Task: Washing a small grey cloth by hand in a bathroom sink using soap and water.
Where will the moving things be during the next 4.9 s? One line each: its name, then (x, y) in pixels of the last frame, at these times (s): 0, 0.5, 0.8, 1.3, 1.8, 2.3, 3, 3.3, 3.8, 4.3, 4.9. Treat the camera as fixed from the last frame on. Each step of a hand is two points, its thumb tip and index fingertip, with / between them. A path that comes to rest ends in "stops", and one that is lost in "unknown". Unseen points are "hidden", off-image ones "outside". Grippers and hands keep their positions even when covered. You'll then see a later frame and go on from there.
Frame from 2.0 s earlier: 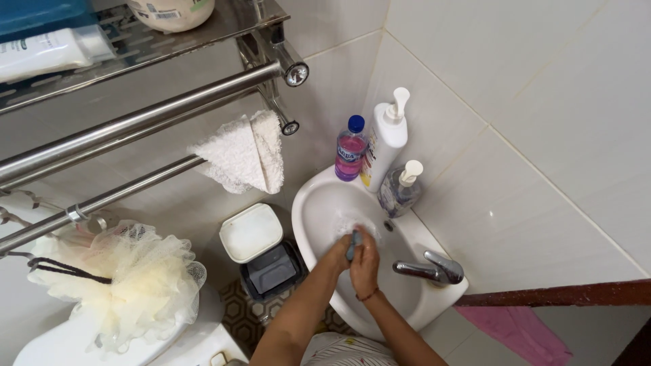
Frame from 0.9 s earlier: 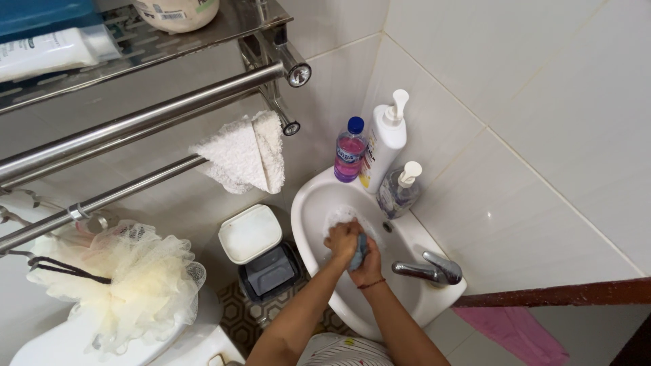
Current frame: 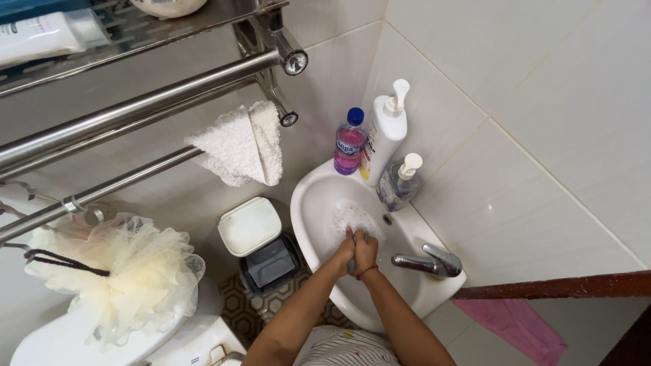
small grey cloth: (352, 262) (350, 242) (353, 241) (341, 236) (343, 233) (343, 233) stops
round black sink plug: hidden hidden hidden hidden (355, 261) (404, 231) (418, 228) (418, 228) (423, 230) stops
left hand: (349, 226)/(367, 238) (348, 225)/(341, 231) (346, 222)/(348, 229) (346, 242)/(339, 228) (344, 241)/(338, 222) (344, 242)/(339, 222) (346, 245)/(341, 227) stops
right hand: (358, 229)/(351, 239) (367, 232)/(362, 227) (367, 250)/(365, 237) (367, 246)/(365, 244) (362, 261)/(357, 258) (408, 227)/(404, 228) (424, 218)/(426, 220) (424, 221)/(421, 220) (377, 272)/(368, 269) (368, 292)/(356, 285) (350, 290)/(350, 275)

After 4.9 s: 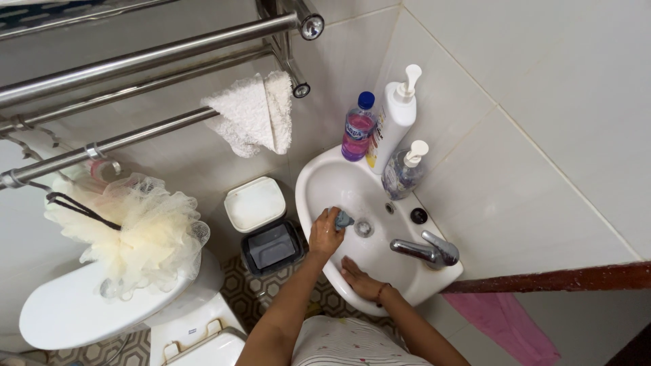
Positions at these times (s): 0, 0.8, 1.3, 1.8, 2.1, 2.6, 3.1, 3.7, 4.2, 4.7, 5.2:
small grey cloth: (343, 220) (341, 218) (339, 218) (339, 219) (340, 219) (340, 219) (339, 220) (340, 221) (368, 264) stops
left hand: (341, 228)/(339, 212) (340, 226)/(338, 210) (338, 227)/(336, 210) (337, 228)/(336, 212) (338, 227)/(336, 213) (337, 228)/(336, 213) (336, 229)/(335, 214) (337, 229)/(336, 213) (371, 229)/(375, 244) (385, 248)/(384, 234) (368, 230)/(376, 236)
right hand: (342, 272)/(344, 259) (347, 249)/(352, 230) (393, 234)/(389, 227) (397, 217)/(403, 227) (405, 216)/(409, 224) (379, 246)/(372, 239) (379, 234)/(366, 233) (370, 238)/(366, 240) (369, 246)/(374, 237) (382, 252)/(378, 247) (371, 236)/(369, 242)

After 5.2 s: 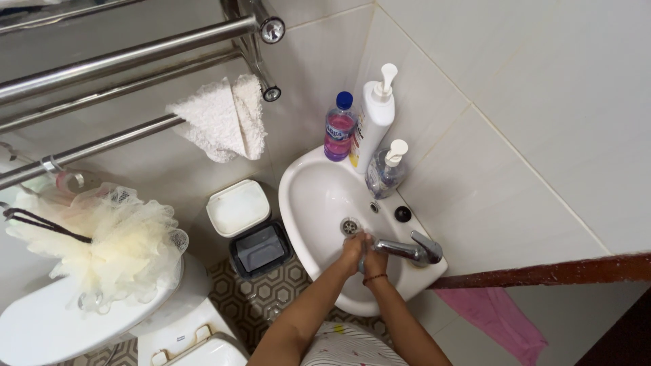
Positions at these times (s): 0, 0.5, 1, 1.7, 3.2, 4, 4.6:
small grey cloth: (363, 260) (365, 247) (363, 242) (358, 260) (358, 247) (363, 240) (360, 240)
left hand: (363, 230)/(371, 235) (355, 228)/(355, 230) (350, 219)/(341, 225) (360, 240)/(365, 249) (361, 231)/(355, 223) (365, 223)/(370, 228) (360, 213)/(361, 211)
right hand: (366, 235)/(364, 242) (382, 229)/(372, 226) (375, 245)/(375, 230) (371, 234)/(368, 252) (365, 249)/(376, 256) (384, 234)/(383, 227) (366, 250)/(370, 252)

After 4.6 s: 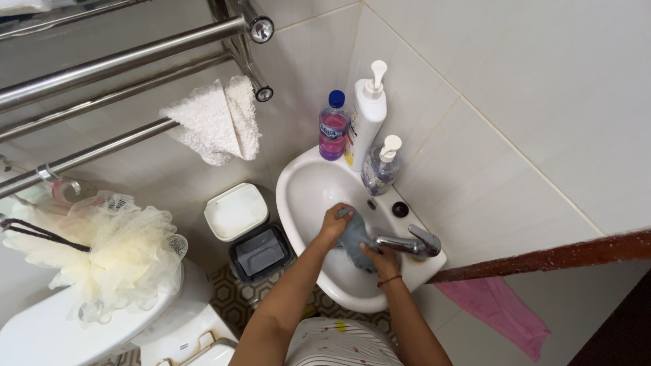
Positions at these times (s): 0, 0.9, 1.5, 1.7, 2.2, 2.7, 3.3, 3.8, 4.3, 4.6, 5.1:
small grey cloth: (355, 239) (369, 258) (367, 251) (363, 262) (362, 248) (362, 245) (357, 240) (365, 251) stops
left hand: (354, 212)/(355, 210) (375, 226)/(376, 232) (344, 251)/(353, 235) (350, 259)/(349, 234) (358, 229)/(363, 231) (360, 224)/(363, 222) (337, 220)/(339, 216) (366, 235)/(367, 224) (351, 225)/(345, 216) (361, 229)/(370, 237) (366, 235)/(364, 252)
right hand: (361, 248)/(365, 251) (376, 231)/(363, 229) (371, 237)/(362, 240) (369, 240)/(363, 252) (368, 248)/(369, 244) (374, 248)/(373, 243) (382, 247)/(378, 244) (374, 238)/(364, 240) (380, 245)/(378, 241) (359, 239)/(371, 226) (370, 233)/(369, 243)

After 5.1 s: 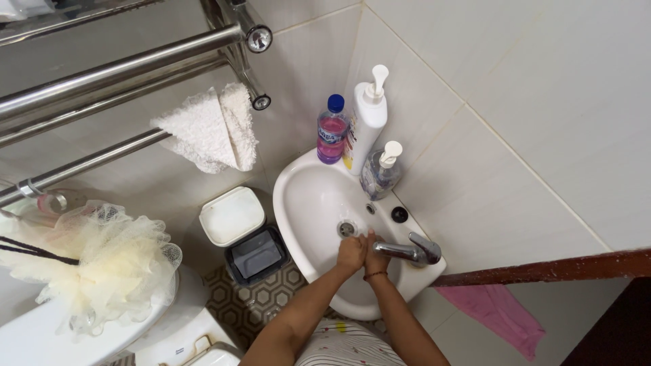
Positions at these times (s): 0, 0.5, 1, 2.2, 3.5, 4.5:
small grey cloth: (363, 245) (362, 250) (365, 234) (362, 247) (361, 244) (353, 230)
left hand: (365, 233)/(363, 250) (358, 230)/(351, 221) (371, 234)/(368, 218) (362, 225)/(362, 220) (363, 237)/(361, 227) (368, 233)/(361, 238)
right hand: (369, 230)/(368, 241) (376, 243)/(367, 244) (348, 259)/(354, 259) (377, 232)/(377, 229) (376, 235)/(372, 242) (370, 240)/(369, 243)

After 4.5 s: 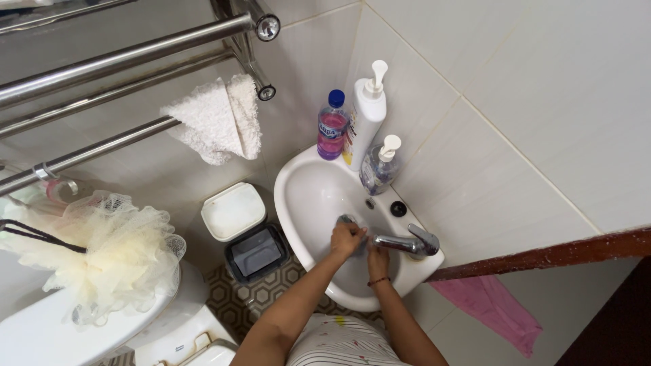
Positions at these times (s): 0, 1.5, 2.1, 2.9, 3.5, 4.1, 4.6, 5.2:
small grey cloth: (352, 226) (358, 255) (366, 250) (357, 255) (351, 245) (351, 245) (356, 264) (371, 257)
left hand: (367, 229)/(360, 234) (356, 225)/(362, 239) (362, 228)/(361, 239) (369, 235)/(352, 235) (340, 222)/(362, 232) (349, 239)/(351, 229) (370, 241)/(371, 247) (372, 238)/(374, 245)
right hand: (369, 236)/(368, 239) (368, 231)/(364, 229) (387, 229)/(368, 235) (375, 236)/(370, 235) (357, 254)/(363, 254) (364, 251)/(365, 249) (361, 259)/(359, 259) (406, 272)/(397, 246)

